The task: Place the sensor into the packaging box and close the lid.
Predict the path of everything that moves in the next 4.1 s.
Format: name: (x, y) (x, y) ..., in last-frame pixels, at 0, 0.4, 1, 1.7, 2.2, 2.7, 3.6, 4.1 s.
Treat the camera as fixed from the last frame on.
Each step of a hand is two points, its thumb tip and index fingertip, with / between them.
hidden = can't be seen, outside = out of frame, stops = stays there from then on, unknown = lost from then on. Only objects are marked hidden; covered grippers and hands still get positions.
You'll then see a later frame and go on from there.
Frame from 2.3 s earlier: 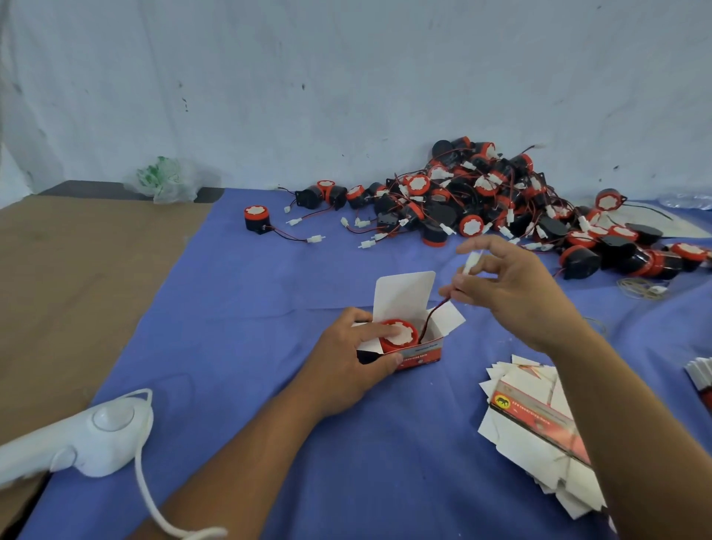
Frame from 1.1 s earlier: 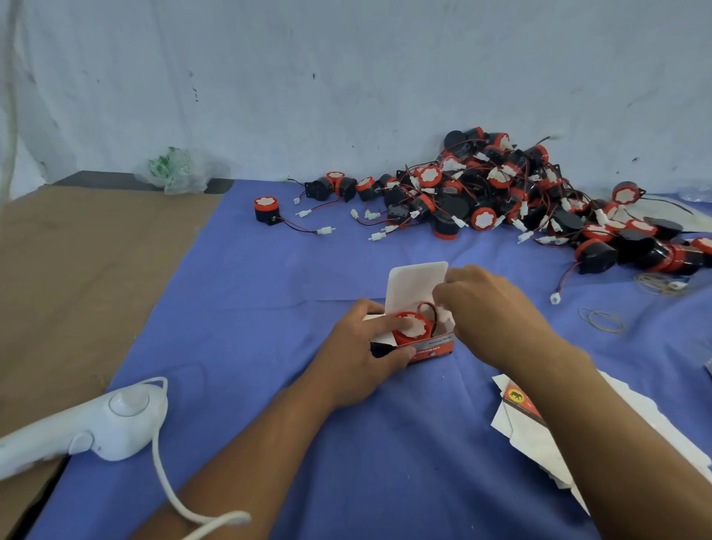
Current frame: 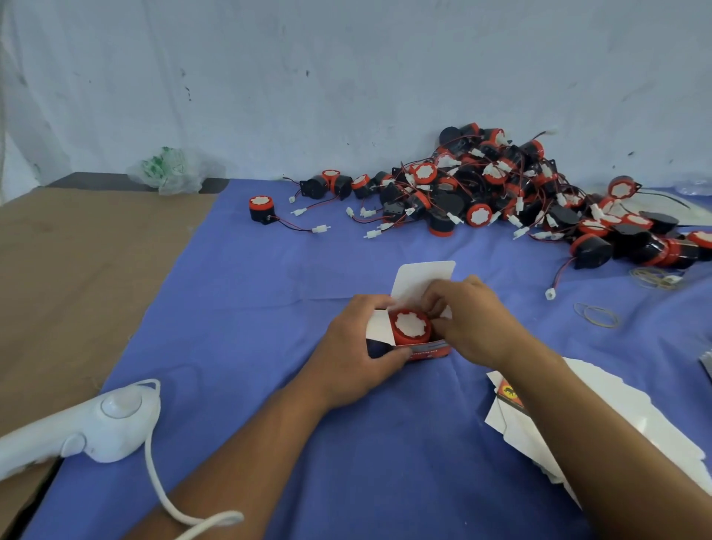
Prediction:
red and white packaging box: (416, 337) (418, 330) (396, 328) (399, 325) (401, 321) (399, 318) (397, 325) (394, 331)
left hand: (408, 349)/(400, 303) (409, 344)/(394, 314) (398, 327)/(373, 306) (394, 330)/(397, 309) (395, 327)/(415, 308) (392, 328)/(410, 310) (387, 330)/(393, 303) (375, 306)/(390, 299)
right hand: (438, 317)/(425, 309) (436, 312)/(461, 269) (422, 306)/(441, 320) (412, 317)/(417, 294) (414, 315)/(408, 288) (424, 281)/(399, 286) (404, 333)/(390, 305) (405, 310)/(386, 303)

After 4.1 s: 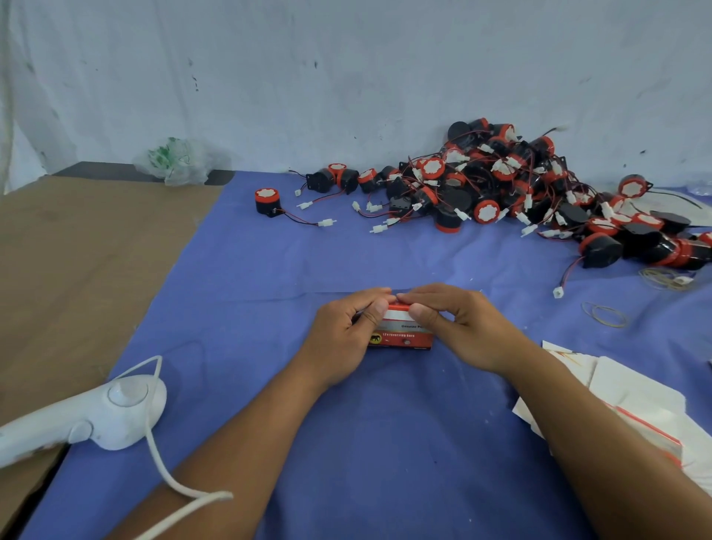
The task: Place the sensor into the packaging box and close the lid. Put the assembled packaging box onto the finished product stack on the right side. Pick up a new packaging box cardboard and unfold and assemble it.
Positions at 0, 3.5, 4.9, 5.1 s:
red and white packaging box: (595, 404) (649, 284) (457, 281) (446, 294)
left hand: (382, 300)/(397, 294) (392, 307)/(394, 298) (409, 299)/(429, 251) (435, 324)/(438, 234)
right hand: (412, 305)/(393, 298) outside (478, 319)/(479, 273) (448, 334)/(466, 277)

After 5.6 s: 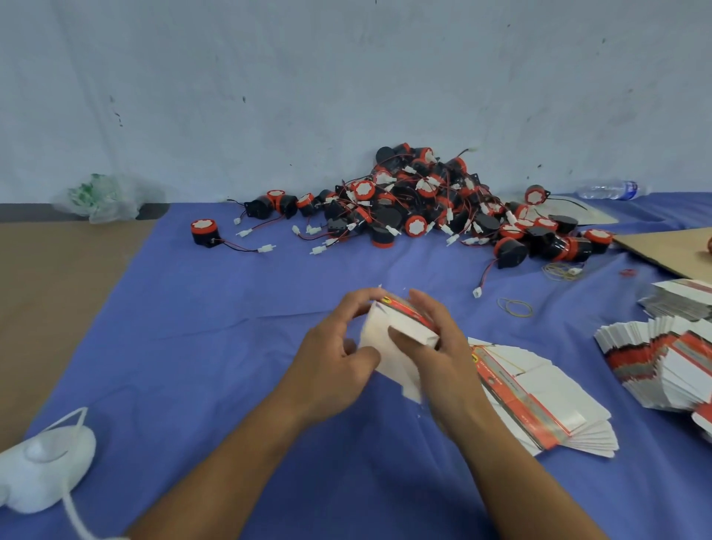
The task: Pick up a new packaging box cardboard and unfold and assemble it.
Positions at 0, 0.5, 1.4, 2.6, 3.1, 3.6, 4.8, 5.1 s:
red and white packaging box: (397, 340) (363, 358) (361, 335) (377, 341) (376, 349) (393, 352) (381, 348) (379, 352)
left hand: (371, 352)/(392, 291) (366, 336)/(368, 320) (351, 307)/(352, 300) (387, 365)/(357, 286) (375, 359)/(348, 293) (431, 386)/(392, 287) (411, 380)/(383, 300) (417, 389)/(382, 294)
right hand: (393, 331)/(404, 289) (381, 333)/(360, 310) (377, 326)/(359, 313) (373, 337)/(372, 325) (361, 349)/(376, 322) (395, 316)/(375, 312) (391, 318)/(387, 285) (371, 338)/(366, 295)

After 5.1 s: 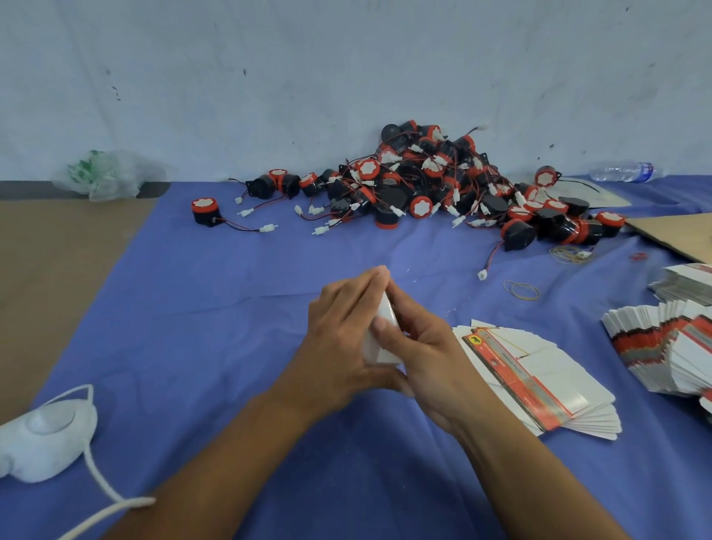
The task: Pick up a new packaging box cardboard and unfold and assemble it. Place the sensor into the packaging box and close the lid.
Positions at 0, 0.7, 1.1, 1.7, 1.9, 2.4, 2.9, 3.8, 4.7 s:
red and white packaging box: (380, 332) (389, 335) (383, 337) (379, 330) (383, 335) (380, 336) (373, 348) (377, 343) (380, 344)
red and black round sensor with wire: (517, 235) (517, 235) (517, 235) (491, 240) (437, 278) (433, 328) (354, 323) (363, 330) (365, 333)
left hand: (419, 369)/(385, 273) (372, 341)/(356, 319) (377, 352)/(360, 304) (374, 360)/(356, 317) (371, 363)/(357, 315) (373, 368)/(362, 311) (374, 373)/(365, 322) (369, 357)/(377, 323) (369, 359)/(377, 326)
right hand: (373, 317)/(368, 274) (407, 317)/(417, 309) (415, 334)/(423, 357) (484, 289)/(483, 293) (526, 308)/(517, 313) (420, 344)/(412, 296) (366, 335)/(360, 314) (396, 348)/(374, 320) (391, 312)/(384, 321)

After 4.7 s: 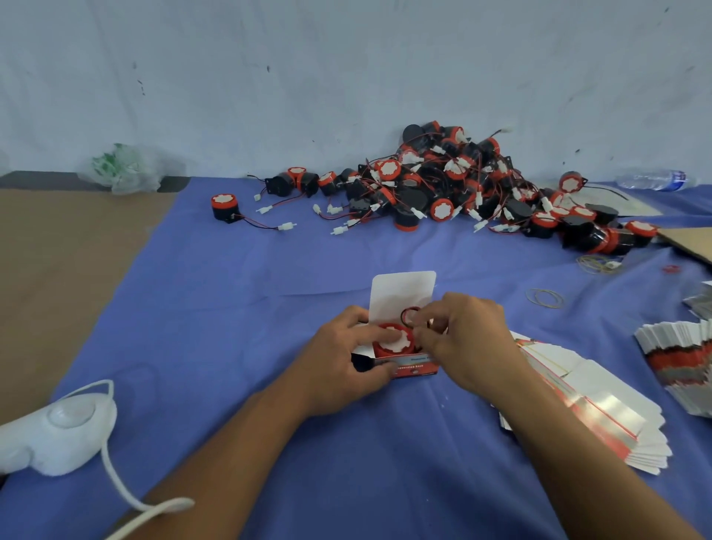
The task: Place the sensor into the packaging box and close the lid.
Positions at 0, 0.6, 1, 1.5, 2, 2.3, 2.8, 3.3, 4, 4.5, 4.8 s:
red and white packaging box: (403, 351) (405, 353) (403, 352) (400, 330) (405, 322) (382, 327) (385, 334) (382, 340) (391, 346) (391, 340) (395, 341)
red and black round sensor with wire: (394, 341) (396, 342) (396, 341) (386, 328) (392, 322) (379, 322) (381, 328) hidden hidden hidden hidden
left hand: (392, 367)/(400, 332) (395, 367)/(403, 334) (395, 367)/(402, 333) (390, 345)/(378, 303) (390, 342)/(382, 300) (384, 319)/(359, 260) (377, 319)/(377, 292) (365, 338)/(387, 315) (378, 318)/(387, 312) (377, 332)/(383, 317) (372, 351)/(381, 319)
right hand: (415, 318)/(407, 328) (421, 331)/(420, 317) (415, 327)/(402, 324) (410, 322)/(435, 284) (420, 308)/(446, 291) (398, 320)/(392, 313) (394, 328)/(398, 294) (386, 350)/(374, 321) (397, 331)/(382, 315) (396, 332)/(378, 330) (398, 331)/(386, 326)

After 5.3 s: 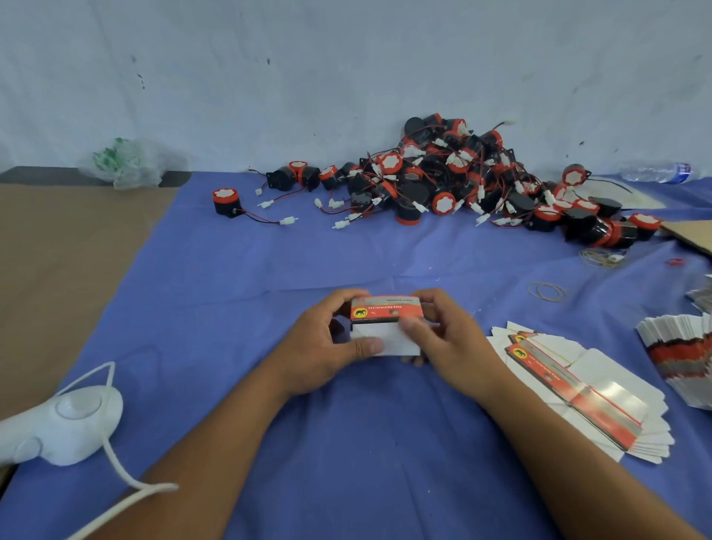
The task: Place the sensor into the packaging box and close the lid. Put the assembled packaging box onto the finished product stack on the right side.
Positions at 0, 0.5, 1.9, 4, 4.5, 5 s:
red and white packaging box: (581, 390) (581, 390) (581, 390) (581, 390) (595, 318) (613, 262)
left hand: (384, 344)/(375, 300) (373, 332)/(381, 299) (381, 352)/(382, 270) unknown
right hand: (398, 316)/(401, 304) (415, 305)/(405, 281) (406, 305)/(397, 298) unknown

